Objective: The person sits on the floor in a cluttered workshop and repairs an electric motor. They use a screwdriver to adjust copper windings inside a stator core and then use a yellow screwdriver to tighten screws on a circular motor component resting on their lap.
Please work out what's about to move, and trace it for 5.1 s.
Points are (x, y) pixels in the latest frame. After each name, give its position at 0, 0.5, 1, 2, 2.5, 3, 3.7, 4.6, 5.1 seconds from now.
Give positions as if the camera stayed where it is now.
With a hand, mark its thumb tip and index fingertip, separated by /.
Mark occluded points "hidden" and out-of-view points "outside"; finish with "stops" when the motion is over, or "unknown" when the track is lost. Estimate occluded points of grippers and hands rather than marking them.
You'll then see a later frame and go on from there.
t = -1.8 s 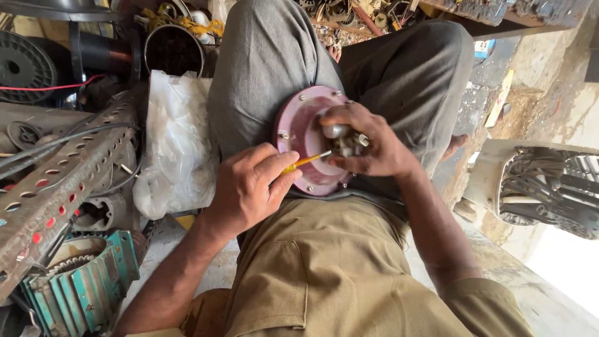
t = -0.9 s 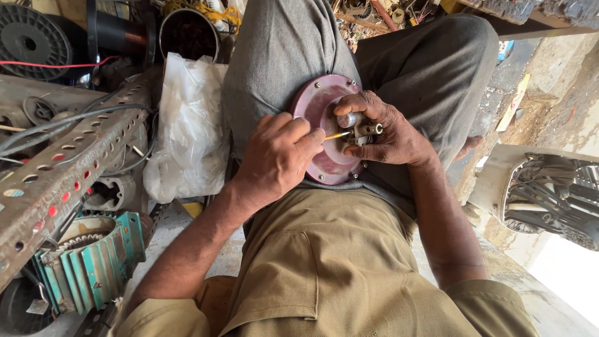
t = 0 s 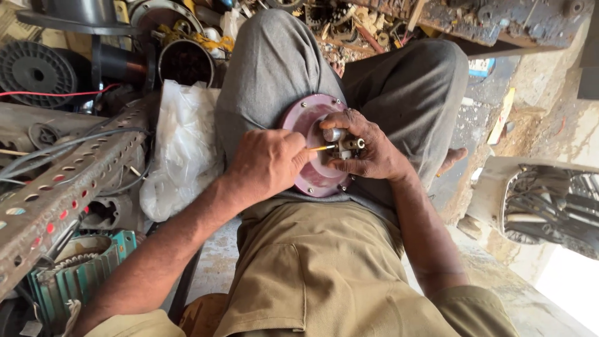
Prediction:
yellow screwdriver: (315, 149) (304, 151) (304, 148) (316, 140) (318, 139) (310, 137) (324, 134) (327, 119) (326, 121)
round maroon motor housing: (318, 146) (320, 146) (321, 145) (318, 144) (320, 144) (319, 145) (329, 139) stops
left hand: (314, 154)/(298, 151) (313, 159)/(297, 150) (313, 154)/(298, 144) (312, 144)/(293, 141) (314, 144)/(296, 139) (310, 141)/(295, 137) (326, 138)/(323, 133) (330, 130)/(320, 129) (329, 128)/(320, 128)
right hand: (330, 167)/(325, 128) (329, 169)/(324, 127) (329, 168)/(325, 122) (328, 163)/(324, 118) (328, 161)/(329, 117) (325, 164)/(330, 115) (325, 159)/(350, 109) (324, 159)/(346, 116) (324, 157)/(344, 115)

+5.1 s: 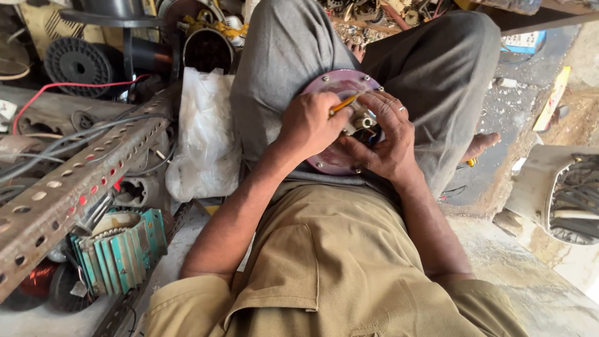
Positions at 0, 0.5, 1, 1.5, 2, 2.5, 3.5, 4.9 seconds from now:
yellow screwdriver: (344, 103) (341, 106) (302, 112) (273, 113) (273, 101) (313, 65) (374, 124) (324, 148)
round maroon motor housing: (343, 123) (345, 123) (340, 120) (333, 126) (331, 121) (328, 122) (341, 123) (341, 123)
capacitor with wired terminal block: (358, 120) (357, 120) (328, 127) (309, 130) (324, 121) (326, 111) (377, 114) (333, 127)
left hand: (348, 111)/(338, 110) (347, 112)/(340, 113) (316, 117)/(310, 113) (293, 122)/(287, 120) (291, 109)/(291, 110) (332, 69)/(326, 76) (373, 123)/(379, 97) (331, 152)/(337, 126)
right hand: (341, 140)/(362, 96) (342, 143)/(363, 98) (329, 144)/(343, 102) (313, 146)/(324, 99) (315, 145)/(332, 94) (311, 128)/(331, 87) (403, 101)/(379, 95) (341, 135)/(363, 113)

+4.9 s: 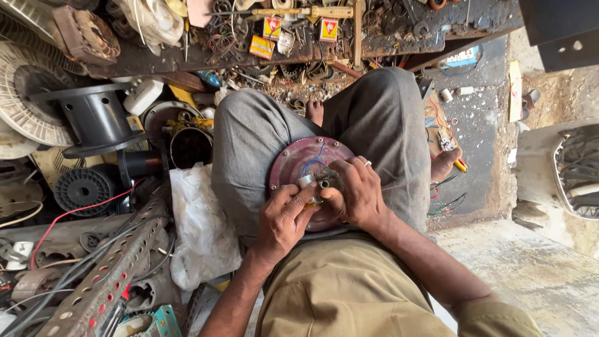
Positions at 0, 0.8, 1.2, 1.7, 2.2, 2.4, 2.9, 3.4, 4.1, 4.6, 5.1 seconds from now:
yellow screwdriver: (309, 207) (305, 217) (310, 231) (334, 234) (353, 171) (352, 178) (352, 199) (351, 221) (350, 219) stops
capacitor with wired terminal block: (312, 186) (311, 188) (314, 195) (332, 191) (360, 182) (362, 183) (365, 210) (361, 209) (356, 209) (355, 210) (361, 205)
left hand: (317, 208)/(314, 185) (310, 209)/(316, 192) (310, 222)/(324, 208) (321, 221)/(342, 201) (357, 179)/(360, 160) (370, 183)/(372, 169) (325, 206)/(336, 177) (342, 239)/(341, 216) (342, 235)/(340, 233) (336, 229)/(331, 228) (363, 221)/(346, 203)
right hand: (319, 193)/(333, 167) (320, 183)/(331, 167) (386, 148)/(383, 142) (332, 219)/(328, 198) (362, 206)/(349, 208) (377, 212)/(372, 186) (376, 196)/(363, 205) (368, 195)/(358, 205) (360, 197)/(357, 203) (361, 195)/(359, 202) (368, 189)/(361, 195)

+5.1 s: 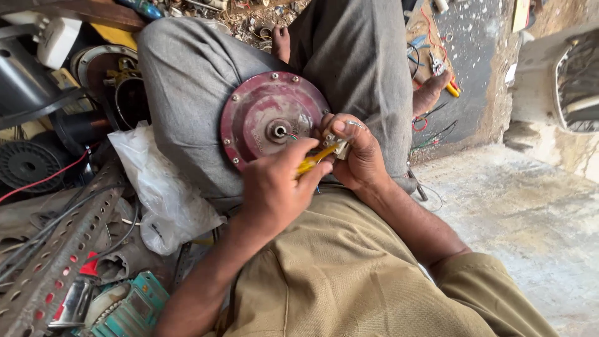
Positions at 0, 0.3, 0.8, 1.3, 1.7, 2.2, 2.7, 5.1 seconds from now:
yellow screwdriver: (316, 158) (324, 167) (301, 175) (238, 137) (126, 96) outside outside hidden
capacitor with wired terminal block: (337, 143) (362, 117) (553, 174) (303, 86) (194, 91) outside outside hidden
left hand: (330, 164)/(311, 145) (323, 170)/(312, 169) (301, 179)/(295, 167) (272, 143)/(237, 109) (167, 90)/(148, 107) outside outside unknown
right hand: (341, 125)/(334, 133) (373, 93)/(362, 106) outside/(586, 152) (304, 53)/(294, 72) (165, 48)/(168, 67) (184, 9)/(159, 6) (187, 15)/(161, 5) outside

